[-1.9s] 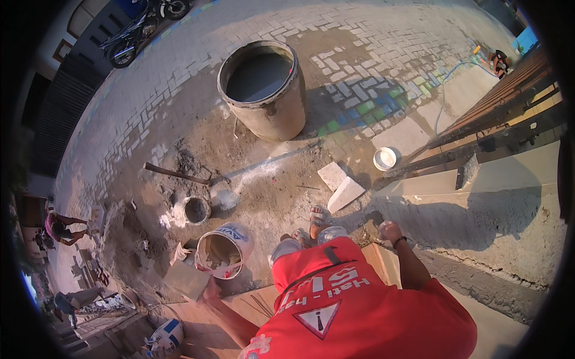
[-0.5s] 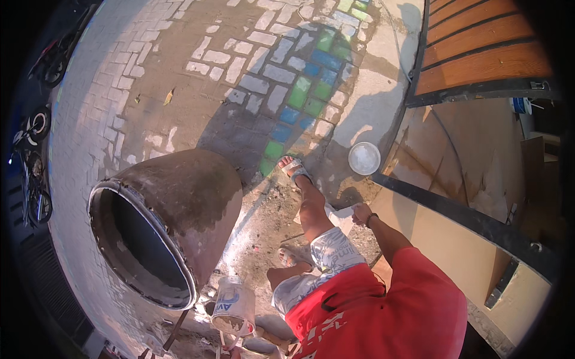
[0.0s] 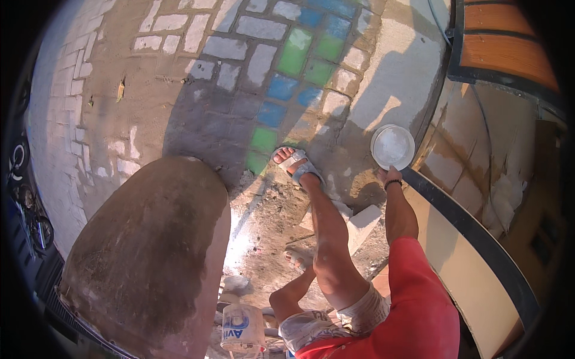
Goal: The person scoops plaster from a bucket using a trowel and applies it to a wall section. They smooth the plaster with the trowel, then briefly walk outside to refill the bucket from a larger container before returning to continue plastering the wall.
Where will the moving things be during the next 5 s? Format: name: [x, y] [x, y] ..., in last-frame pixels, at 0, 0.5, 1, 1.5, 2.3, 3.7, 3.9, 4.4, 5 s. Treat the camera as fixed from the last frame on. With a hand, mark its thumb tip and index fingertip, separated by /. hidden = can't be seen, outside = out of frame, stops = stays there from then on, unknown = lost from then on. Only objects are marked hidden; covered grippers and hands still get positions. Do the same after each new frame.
white Avitex paint bucket: [243, 328] [242, 335] outside outside outside outside outside outside outside
small white plastic tub: [393, 147] [336, 150] [117, 354] [132, 277] [121, 332] hidden hidden [128, 287] [106, 309]
right hand: [392, 166]/[389, 167] [372, 174]/[371, 152] [130, 357]/[101, 345] [136, 273]/[125, 263] [111, 333]/[113, 327] unknown

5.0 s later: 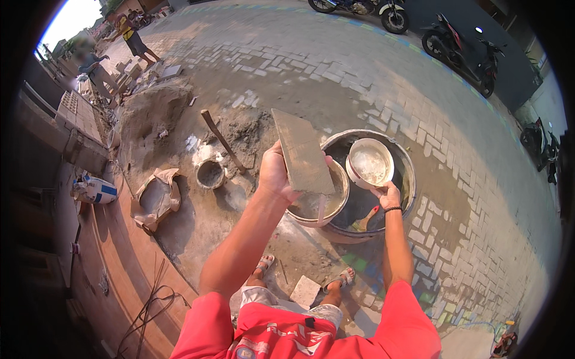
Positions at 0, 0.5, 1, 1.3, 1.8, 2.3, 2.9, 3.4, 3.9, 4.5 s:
rectangular plastering float: [303, 153] [314, 145] [312, 146] [300, 149] [275, 143] [296, 130] [310, 135] [261, 237] [242, 351] outside
white Avitex paint bucket: [322, 199] [320, 200] [320, 203] [315, 202] [318, 194] [316, 199] [307, 208] [262, 301] outside outside
small white plastic tub: [369, 164] [376, 146] [361, 151] [347, 161] [381, 184] [370, 212] [370, 212] [370, 212] [370, 212] hidden
left hand: [288, 140]/[314, 138] [298, 133]/[319, 128] [297, 134]/[319, 126] [286, 138]/[305, 129] [269, 132]/[288, 127] [294, 125]/[309, 124] [308, 126]/[324, 131] [271, 266]/[285, 251] [246, 355]/[258, 358] outside
right hand: [384, 183]/[380, 179] [410, 165]/[404, 157] [376, 183]/[394, 156] [357, 200]/[381, 178] [384, 192]/[391, 197] [353, 327]/[359, 328] [260, 353]/[266, 352] outside [176, 345]/[181, 348] [131, 265]/[136, 267]

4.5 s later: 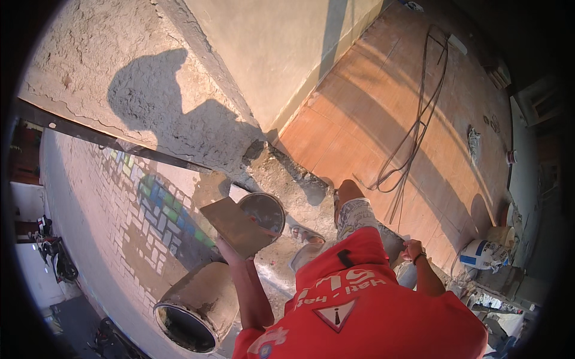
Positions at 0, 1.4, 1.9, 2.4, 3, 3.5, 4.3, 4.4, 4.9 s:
rectangular plastering float: [236, 227] outside outside outside outside outside stops
white Avitex paint bucket: [261, 216] [405, 13] [422, 4] outside outside stops
left hand: [224, 224]/[235, 212] outside outside outside outside outside outside stops
right hand: [409, 247]/[404, 243] [439, 139]/[434, 136] [450, 118]/[447, 118] [477, 56]/[474, 54] [462, 50]/[460, 51] [465, 24]/[464, 23] [471, 22]/[470, 21] [475, 18]/[474, 17] [467, 17]/[466, 17]

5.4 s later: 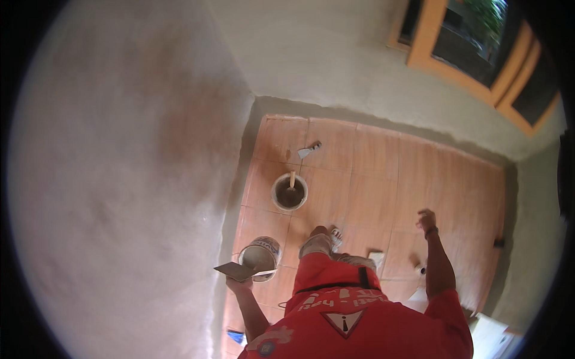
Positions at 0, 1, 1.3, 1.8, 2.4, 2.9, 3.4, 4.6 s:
rectangular plastering float: [235, 271] [286, 234] [301, 205] [326, 172] [333, 176] [314, 176] [293, 166] [288, 185]
white Avitex paint bucket: [261, 258] [290, 219] [302, 194] [322, 170] [326, 179] [312, 172] [299, 161] [294, 162]
left hand: [232, 267]/[236, 262] [279, 234]/[278, 230] [292, 209]/[292, 201] [318, 175]/[321, 171] [326, 181]/[327, 176] [307, 180]/[307, 173] [286, 168]/[288, 162] [283, 189]/[282, 183]
right hand: [427, 219]/[423, 215] [364, 116]/[359, 119] [344, 120]/[342, 124] [312, 152]/[311, 155] [296, 180]/[298, 181] [280, 184]/[278, 186] [284, 157]/[280, 157] [280, 147]/[277, 147]

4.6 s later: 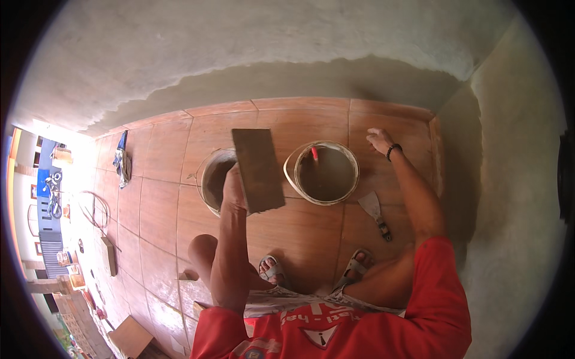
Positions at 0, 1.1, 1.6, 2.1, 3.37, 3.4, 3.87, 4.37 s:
rectangular plastering float: [258, 171] [324, 184] [321, 177] [316, 184] [321, 178] [316, 181] [321, 191] [315, 179]
left hand: [246, 158]/[262, 154] [332, 168]/[329, 164] [326, 170]/[323, 167] [320, 175]/[320, 168] [327, 170]/[322, 166] [327, 170]/[323, 167] [326, 180]/[323, 176] [320, 174]/[319, 164]
right hand: [367, 136]/[368, 131] [385, 136]/[386, 130] [392, 138]/[392, 131] [345, 135]/[340, 133] [360, 109]/[358, 97] [361, 109]/[359, 97] [369, 106]/[367, 94] [425, 95]/[424, 84]

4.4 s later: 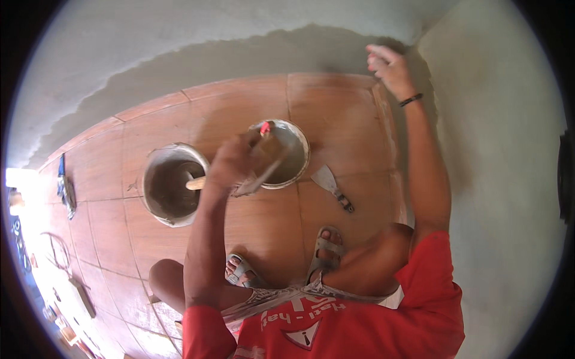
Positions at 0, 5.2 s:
rectangular plastering float: [262, 163] [404, 137]
left hand: [267, 156]/[263, 146] [406, 130]/[396, 134]

